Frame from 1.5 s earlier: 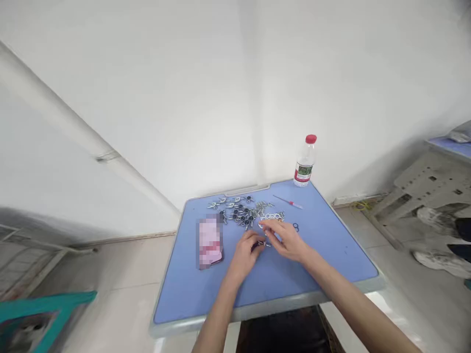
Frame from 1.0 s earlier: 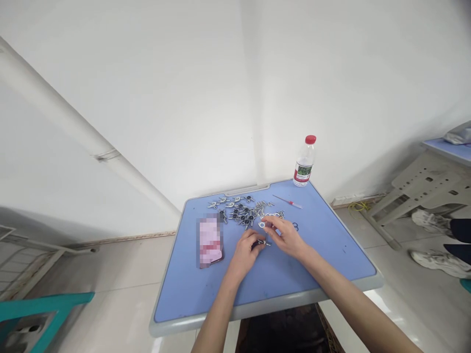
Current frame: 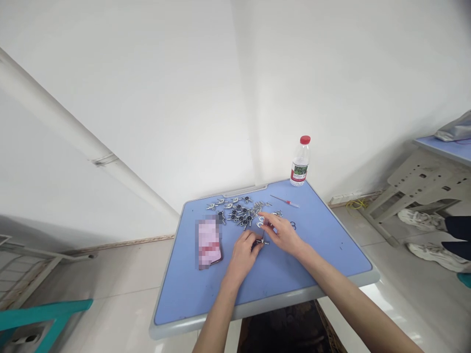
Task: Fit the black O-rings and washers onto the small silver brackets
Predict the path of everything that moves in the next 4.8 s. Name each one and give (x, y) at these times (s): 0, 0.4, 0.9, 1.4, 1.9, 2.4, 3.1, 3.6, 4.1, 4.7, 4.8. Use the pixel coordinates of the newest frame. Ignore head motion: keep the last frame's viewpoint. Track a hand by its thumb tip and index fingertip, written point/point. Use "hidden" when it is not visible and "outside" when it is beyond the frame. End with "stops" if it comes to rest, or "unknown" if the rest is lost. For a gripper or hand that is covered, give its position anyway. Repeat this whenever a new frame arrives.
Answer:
right hand: (264, 225)/(257, 215) (265, 225)/(258, 215) (263, 226)/(255, 217) (259, 230)/(254, 228) (260, 226)/(252, 221) (264, 225)/(254, 216) (257, 230)/(249, 222) (260, 228)/(252, 225) (260, 229)/(248, 222) (263, 226)/(254, 218) (262, 226)/(256, 219)

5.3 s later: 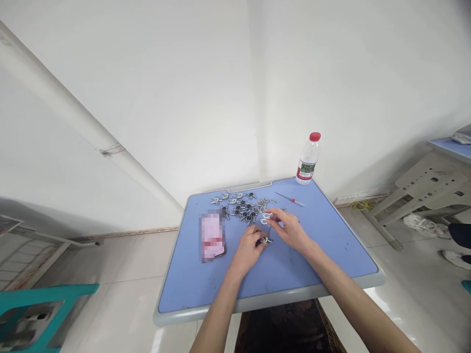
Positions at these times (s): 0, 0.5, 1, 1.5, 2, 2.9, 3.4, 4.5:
small precision screwdriver: (269, 229) (271, 231) (274, 232) (276, 234) (279, 243) (283, 250) (283, 251) (281, 246)
right hand: (270, 220)/(265, 213) (272, 237)/(270, 239) (269, 235)/(269, 241) (276, 230)/(274, 234) (284, 254)/(275, 255) (286, 262)/(277, 260) (287, 261)/(278, 261) (285, 255)/(276, 254)

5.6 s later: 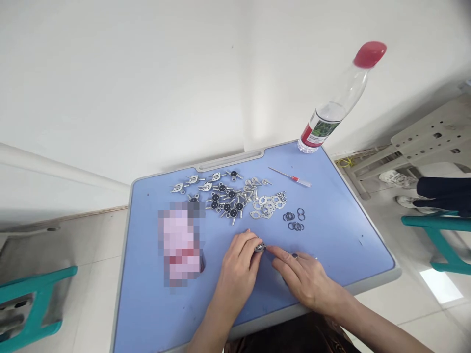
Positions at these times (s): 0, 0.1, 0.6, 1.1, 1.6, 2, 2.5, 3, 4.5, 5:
small precision screwdriver: (280, 252) (280, 251) (279, 252) (280, 251) (278, 250) (276, 249) (274, 248) (273, 248) (273, 245) (265, 250)
right hand: (287, 268)/(274, 264) (288, 268)/(274, 263) (288, 269)/(274, 263) (287, 266)/(273, 264) (270, 245)/(265, 247) (273, 250)/(265, 247) (283, 249)/(268, 245) (286, 255)/(270, 249) (272, 245)/(268, 250) (267, 250)/(246, 242)

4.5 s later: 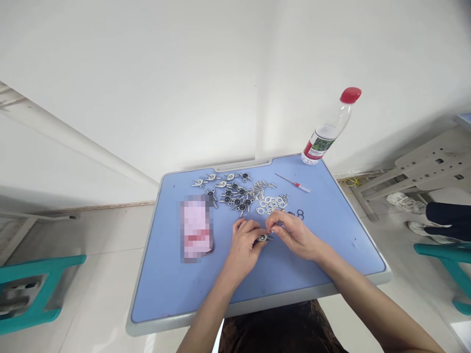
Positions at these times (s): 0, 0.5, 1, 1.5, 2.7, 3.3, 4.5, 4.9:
small precision screwdriver: (274, 227) (267, 230) (269, 231) (270, 236) (272, 236) stops
right hand: (273, 226)/(270, 232) (269, 230)/(253, 221) (273, 227)/(260, 227) (269, 230)/(258, 225) (265, 229)/(257, 227) (268, 227)/(261, 225) (271, 231)/(260, 222) (268, 230)/(265, 228)

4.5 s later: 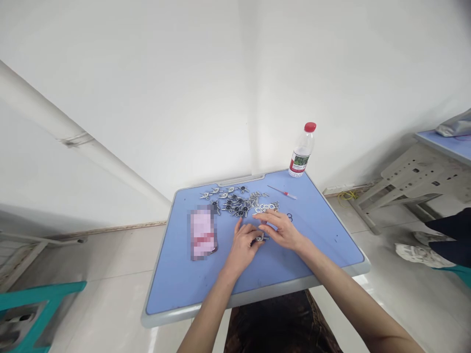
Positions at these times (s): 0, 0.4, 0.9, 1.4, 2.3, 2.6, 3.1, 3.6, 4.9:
right hand: (262, 224)/(253, 218) (260, 224)/(258, 224) (262, 224)/(260, 221) (260, 223)/(258, 222) (267, 220)/(258, 212) (273, 213)/(266, 205) (271, 216)/(262, 209) (270, 218)/(261, 213) (263, 223)/(254, 218)

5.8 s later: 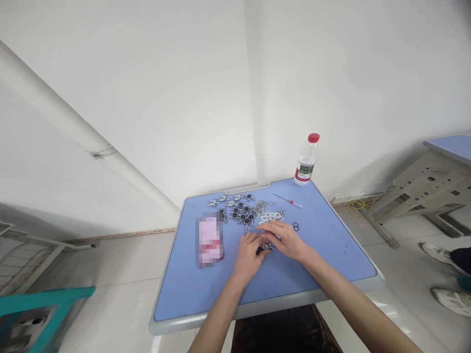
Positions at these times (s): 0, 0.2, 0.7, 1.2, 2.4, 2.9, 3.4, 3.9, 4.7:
right hand: (265, 233)/(256, 229) (267, 233)/(258, 227) (269, 233)/(259, 227) (269, 233)/(258, 227) (264, 229)/(258, 226) (262, 229)/(256, 224) (266, 226)/(258, 223) (266, 226)/(260, 226) (263, 224)/(266, 228)

